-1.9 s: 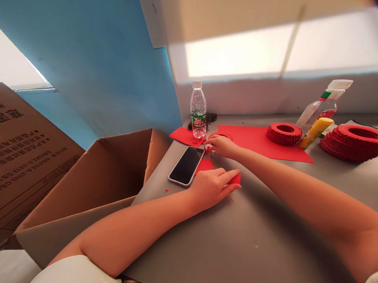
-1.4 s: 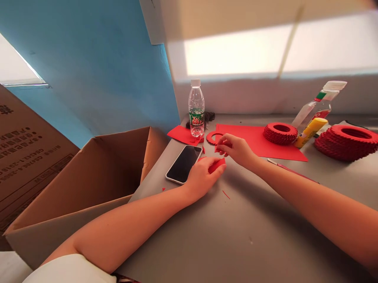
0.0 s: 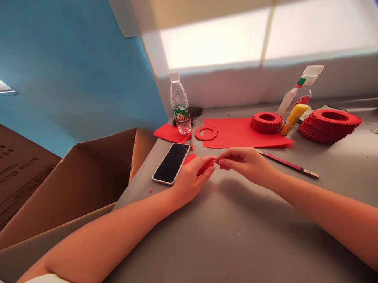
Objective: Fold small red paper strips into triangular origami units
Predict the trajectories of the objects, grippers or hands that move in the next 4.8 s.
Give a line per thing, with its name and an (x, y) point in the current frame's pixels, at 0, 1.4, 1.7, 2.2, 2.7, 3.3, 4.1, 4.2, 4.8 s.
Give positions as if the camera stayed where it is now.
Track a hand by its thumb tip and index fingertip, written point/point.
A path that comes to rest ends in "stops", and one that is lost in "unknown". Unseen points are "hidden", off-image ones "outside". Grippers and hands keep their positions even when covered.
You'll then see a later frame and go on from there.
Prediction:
tapered chain of red origami units: (208, 164) (212, 166) (217, 171) (215, 170) (219, 173) (202, 157) (203, 159) stops
small folded red paper unit: (191, 147) (191, 147) (191, 147) (191, 147) (190, 143) (202, 146) (209, 154) stops
left hand: (213, 167)/(214, 158) (214, 170)/(215, 162) (217, 177)/(218, 167) (216, 174)/(216, 166) (218, 180)/(220, 165) (207, 161)/(206, 149) (208, 163)/(209, 154) stops
right hand: (220, 162)/(217, 163) (222, 161)/(222, 167) (222, 167)/(224, 173) (219, 167)/(221, 174) (191, 149)/(189, 145) (209, 149)/(202, 148) (212, 155)/(210, 161) (211, 155)/(210, 161) (212, 157)/(213, 163)

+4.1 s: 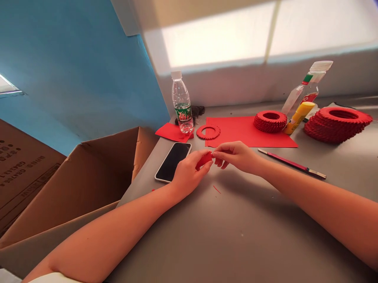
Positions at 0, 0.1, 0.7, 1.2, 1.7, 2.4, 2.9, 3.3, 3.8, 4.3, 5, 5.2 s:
tapered chain of red origami units: (205, 159) (205, 159) (206, 160) (208, 161) (207, 161) (208, 161) (213, 166) (213, 167) (220, 174) (204, 157) (208, 161) (210, 163)
small folded red paper unit: hidden hidden hidden hidden hidden hidden hidden hidden (189, 136) (209, 139) (215, 156) (216, 158)
left hand: (210, 162)/(211, 153) (210, 162)/(211, 153) (211, 163)/(211, 154) (211, 165)/(213, 155) (211, 165)/(212, 154) (210, 165)/(211, 155) (214, 170)/(216, 160) (215, 172)/(216, 166) (223, 182)/(224, 166) (208, 160)/(209, 150) (213, 166)/(213, 154) (213, 167)/(215, 156)
right hand: (214, 154)/(212, 160) (214, 155)/(213, 160) (215, 156)/(215, 162) (215, 157)/(216, 164) (215, 157)/(217, 164) (216, 153)/(217, 157) (216, 163)/(220, 169) (215, 158)/(221, 166) (192, 138)/(188, 136) (211, 140)/(209, 137) (219, 158)/(216, 158) (220, 160)/(217, 160)

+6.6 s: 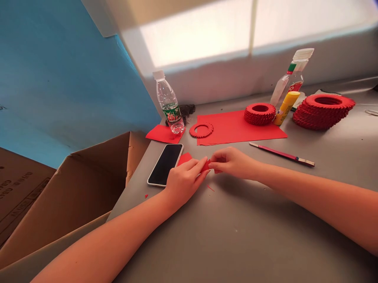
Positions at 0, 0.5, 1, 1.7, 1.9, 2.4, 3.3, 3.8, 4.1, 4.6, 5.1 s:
tapered chain of red origami units: (206, 166) (206, 163) (201, 159) (201, 159) (202, 160) (201, 164) (203, 165) (204, 166) stops
small folded red paper unit: hidden hidden (180, 133) (197, 141) (209, 143) (215, 150) (209, 162) (210, 164) (210, 163) (210, 164) (212, 165)
left hand: (206, 171)/(208, 158) (206, 169)/(209, 155) (201, 166)/(203, 150) (202, 166)/(203, 151) (203, 166)/(204, 151) (206, 168)/(207, 155) (206, 171)/(209, 157) (207, 172)/(210, 157) (206, 171)/(209, 157) (207, 171)/(210, 157) (209, 173)/(212, 160)
right hand: (210, 165)/(215, 171) (200, 137)/(203, 144) (177, 133)/(181, 133) (199, 143)/(198, 142) (208, 143)/(211, 145) (216, 147)/(216, 150) (216, 164)/(213, 164) (216, 165)/(213, 166) (216, 165)/(213, 166) (217, 166)/(212, 167) (216, 167)/(214, 163)

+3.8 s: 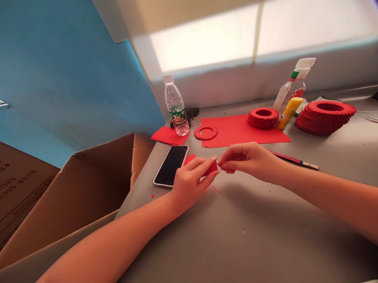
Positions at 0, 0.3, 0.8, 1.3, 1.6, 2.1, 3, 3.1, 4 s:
tapered chain of red origami units: (212, 167) (212, 167) (213, 167) (214, 168) (214, 168) (215, 169) (213, 166) (213, 166) (226, 182)
left hand: (215, 173)/(218, 158) (214, 172)/(217, 158) (214, 172)/(218, 159) (216, 174)/(220, 161) (216, 174)/(219, 160) (216, 174)/(221, 161) (213, 172)/(215, 159) (214, 172)/(216, 159) (229, 190)/(229, 172)
right hand: (226, 166)/(222, 167) (226, 166)/(222, 167) (226, 167)/(221, 168) (224, 168)/(222, 164) (224, 167)/(224, 164) (221, 166)/(221, 161) (216, 165)/(220, 172) (216, 166)/(220, 173) (171, 145)/(172, 146)

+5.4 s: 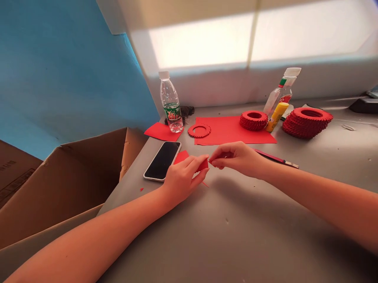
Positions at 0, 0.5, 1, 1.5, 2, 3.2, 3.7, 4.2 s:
tapered chain of red origami units: (203, 165) (204, 165) (205, 165) (204, 164) (208, 169) (216, 174) (238, 167) (241, 165)
left hand: (204, 169)/(208, 157) (204, 169)/(208, 155) (204, 170)/(210, 157) (203, 168)/(207, 154) (207, 173)/(211, 161) (215, 180)/(216, 169) (226, 169)/(226, 160) (235, 168)/(235, 160)
right hand: (215, 163)/(211, 163) (214, 164)/(211, 165) (215, 165)/(213, 164) (216, 159)/(216, 165) (214, 166)/(217, 172) (220, 178)/(219, 179) (251, 171)/(247, 171) (249, 167)/(245, 170)

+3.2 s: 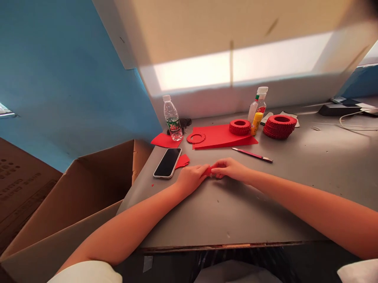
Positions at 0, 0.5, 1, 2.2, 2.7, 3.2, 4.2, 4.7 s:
tapered chain of red origami units: (209, 171) (226, 164) (228, 163) (198, 140) (201, 141) stops
small red paper strip: hidden hidden hidden hidden (182, 161) (182, 161) (209, 158) (209, 155)
left hand: (208, 174)/(209, 167) (216, 166)/(217, 159) (223, 164)/(224, 159) (174, 153)/(167, 154) (180, 163)/(173, 149) (180, 160)/(174, 147) (208, 157)/(208, 156) (203, 151)/(206, 151)
right hand: (211, 171)/(211, 173) (234, 165)/(232, 166) (233, 162)/(231, 166) (204, 138)/(202, 132) (192, 160)/(184, 158) (191, 155)/(186, 157) (216, 159)/(217, 162) (218, 154)/(218, 156)

